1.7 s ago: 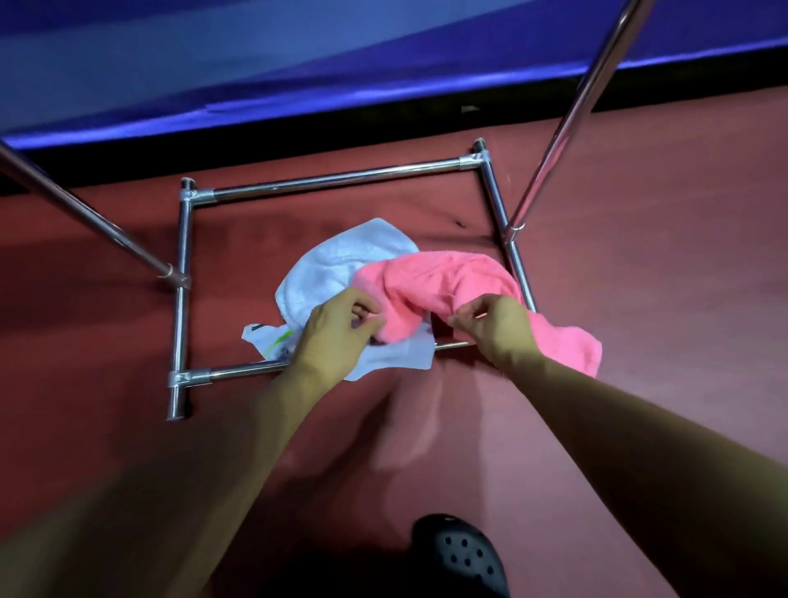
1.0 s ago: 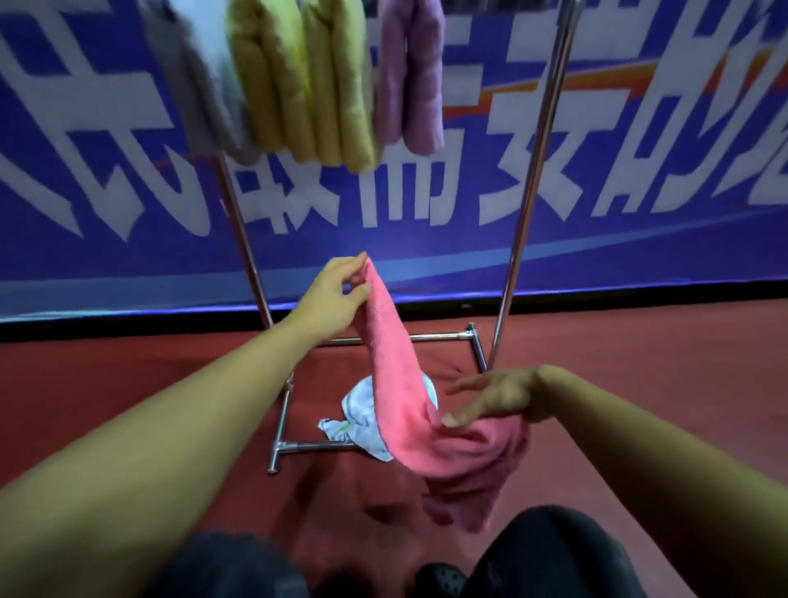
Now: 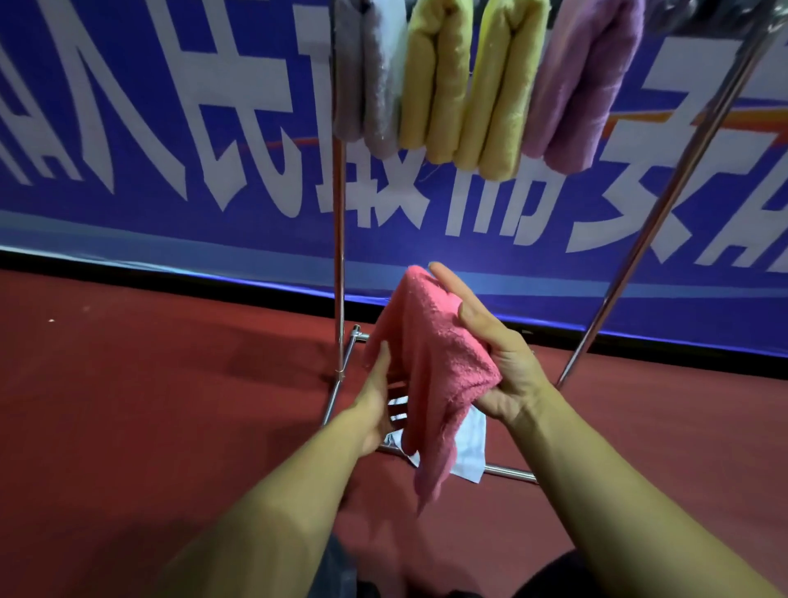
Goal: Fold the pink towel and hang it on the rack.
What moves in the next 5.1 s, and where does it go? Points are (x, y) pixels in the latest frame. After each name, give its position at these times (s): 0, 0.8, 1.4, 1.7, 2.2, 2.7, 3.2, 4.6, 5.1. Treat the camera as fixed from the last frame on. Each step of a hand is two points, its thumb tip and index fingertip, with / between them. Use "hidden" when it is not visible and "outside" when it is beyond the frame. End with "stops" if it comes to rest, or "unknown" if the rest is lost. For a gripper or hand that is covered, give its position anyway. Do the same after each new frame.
pink towel: (433, 364) (442, 411) (438, 438) (450, 449) (455, 399) (459, 429) (467, 416) (449, 412) (451, 417)
left hand: (390, 339)/(424, 378) (360, 344)/(356, 341) (371, 343)/(361, 356) (373, 378)/(374, 356) (370, 356)/(372, 345) (368, 355)/(367, 339) (362, 356)/(364, 342) (345, 342)/(338, 339) (363, 351)/(358, 349)
right hand: (455, 310)/(424, 271) (507, 347)/(498, 324) (528, 398)/(520, 393) (558, 378)/(560, 364) (574, 378)/(574, 365) (573, 388)/(578, 373) (579, 388)/(582, 378) (584, 380)/(582, 383) (575, 371)/(573, 377)

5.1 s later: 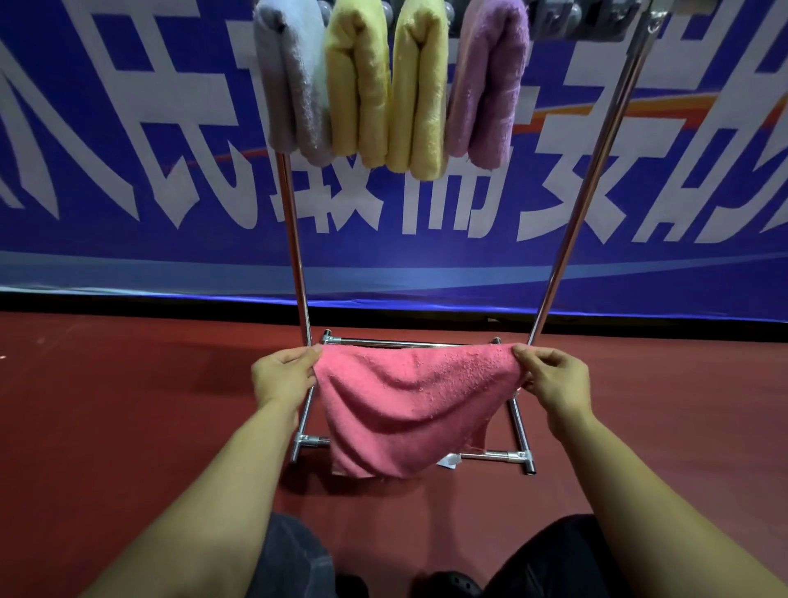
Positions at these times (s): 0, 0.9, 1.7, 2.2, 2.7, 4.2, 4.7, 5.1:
pink towel: (409, 404) (413, 426) (429, 408) (442, 404) (440, 407) (458, 421) (420, 424) (406, 431)
left hand: (321, 351)/(316, 351) (419, 346)/(419, 347) (384, 371)/(400, 350) (410, 388)/(413, 371) (401, 380)/(384, 398) (434, 425)/(462, 389) (407, 394)/(409, 364) (403, 388)/(406, 359)
right hand: (516, 349)/(516, 355) (428, 340)/(421, 345) (460, 330)/(455, 339) (465, 328)/(461, 336) (483, 333)/(478, 341) (487, 345)/(481, 353) (438, 372)/(434, 377) (420, 381)/(418, 386)

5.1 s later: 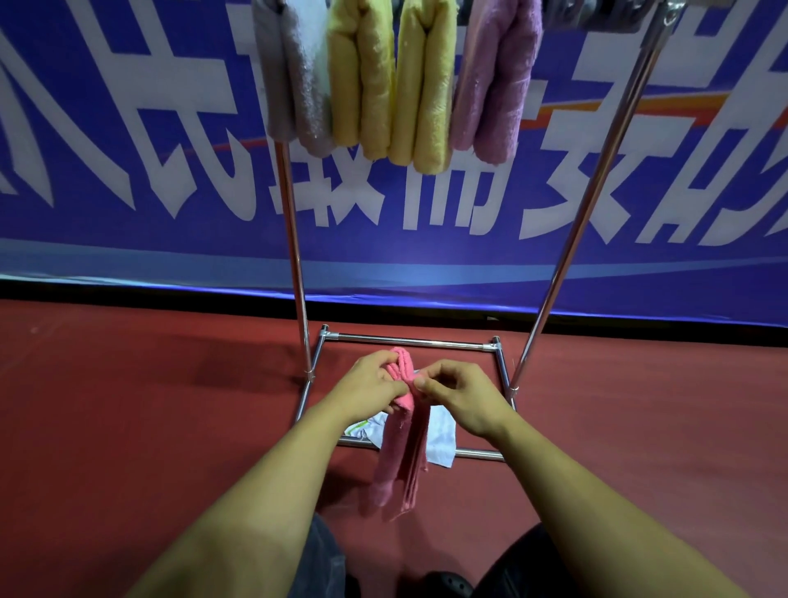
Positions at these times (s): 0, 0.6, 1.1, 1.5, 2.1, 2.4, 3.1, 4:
pink towel: (403, 432) (408, 428) (426, 418) (413, 411) (418, 411) (418, 406) (423, 248) (411, 356)
left hand: (401, 388)/(404, 357) (381, 380)/(403, 362) (424, 367)/(407, 361) (421, 352)/(414, 342) (433, 346)/(427, 349) (433, 337)/(429, 341) (446, 86)/(441, 78) (394, 238)/(382, 239)
right hand: (418, 380)/(417, 386) (409, 382)/(419, 376) (438, 359)/(448, 360) (444, 348)/(448, 347) (430, 367)/(437, 325) (412, 380)/(412, 366) (411, 390)/(415, 375) (417, 357)/(443, 276)

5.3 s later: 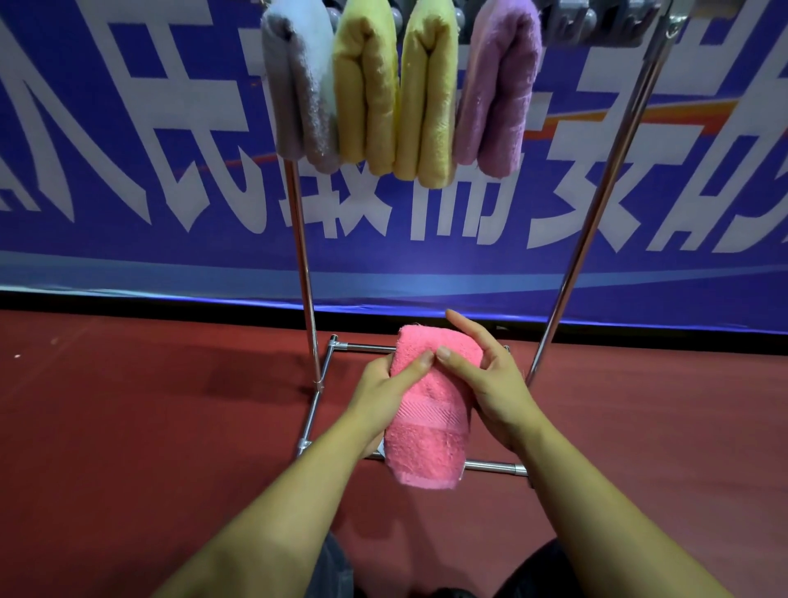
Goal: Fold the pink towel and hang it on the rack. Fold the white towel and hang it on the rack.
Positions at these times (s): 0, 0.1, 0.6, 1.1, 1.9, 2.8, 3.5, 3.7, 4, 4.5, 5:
pink towel: (431, 404) (431, 404) (433, 431) (454, 416) (431, 381) (548, 218) (616, 26) (588, 65) (560, 81) (560, 106) (560, 106)
left hand: (432, 357)/(436, 361) (430, 357)/(432, 358) (446, 387)/(445, 378) (461, 438)/(457, 389) (436, 373)/(445, 359) (509, 190)/(504, 224) outside/(564, 3) (552, 23)/(543, 40) (561, 88)/(552, 71) (523, 205)/(503, 195) (427, 365)/(417, 344)
right hand: (437, 351)/(442, 313) (443, 348)/(452, 317) (441, 361)/(437, 361) (464, 348)/(466, 345) (434, 360)/(423, 361) (599, 196)/(578, 204) outside (648, 29)/(621, 34) (597, 103)/(579, 89) (573, 186)/(579, 173) (472, 373)/(478, 352)

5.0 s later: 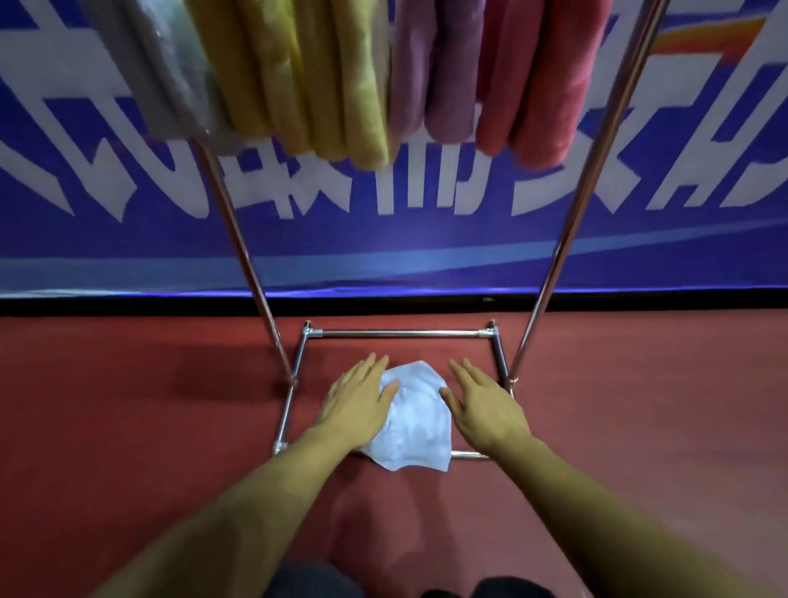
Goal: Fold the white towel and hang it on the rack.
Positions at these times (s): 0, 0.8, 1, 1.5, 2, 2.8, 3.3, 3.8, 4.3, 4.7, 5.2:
white striped towel: (412, 417) (412, 417) (392, 410) (394, 417) (381, 526) (349, 489) (268, 560) (361, 481) (339, 395) (335, 410) (333, 455)
left hand: (392, 379)/(381, 351) (381, 464)/(381, 455) (379, 458)/(377, 451) (367, 383)/(365, 375) (430, 452)/(411, 409) (373, 296)/(392, 306) (294, 379)/(316, 362) (165, 312)/(214, 308) (124, 227)/(141, 224) (76, 217)/(50, 187) (125, 289)/(128, 247)
right hand: (445, 385)/(452, 355) (413, 468)/(416, 461) (416, 456)/(424, 469) (442, 389)/(449, 399) (447, 246)/(423, 261) (440, 416)/(418, 429) (339, 435)/(381, 315) (569, 260)/(518, 242) (636, 226)/(614, 202) (602, 217)/(569, 221) (536, 332)/(559, 311)

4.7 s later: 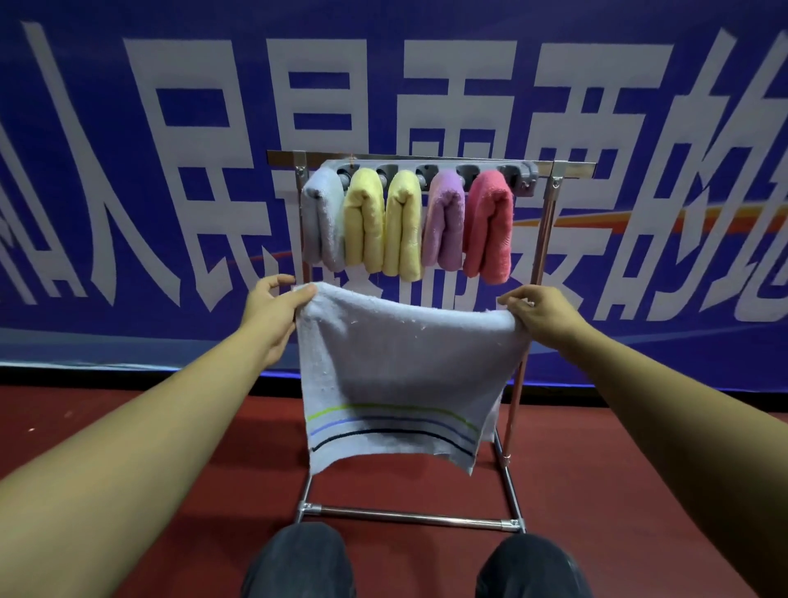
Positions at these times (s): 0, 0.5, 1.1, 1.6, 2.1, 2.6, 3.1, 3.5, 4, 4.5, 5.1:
white striped towel: (400, 376) (402, 390) (412, 390) (402, 397) (405, 370) (399, 425) (402, 470) (406, 464) (404, 486) (413, 464) (418, 458)
left hand: (312, 289)/(301, 279) (323, 317)/(319, 303) (317, 322)/(312, 327) (314, 324)/(309, 326) (308, 295)/(306, 304) (322, 357)/(319, 366) (368, 414)/(366, 417) (392, 416)/(392, 415) (407, 415)/(407, 416) (395, 411)/(410, 409) (400, 445)/(399, 433)
right hand: (507, 298)/(499, 301) (486, 341)/(499, 339) (491, 332)/(508, 339) (496, 333)/(508, 340) (511, 305)/(521, 321) (486, 361)/(484, 371) (447, 414)/(448, 441) (425, 412)/(424, 425) (412, 413)/(408, 419) (421, 406)/(418, 410) (433, 395)/(426, 403)

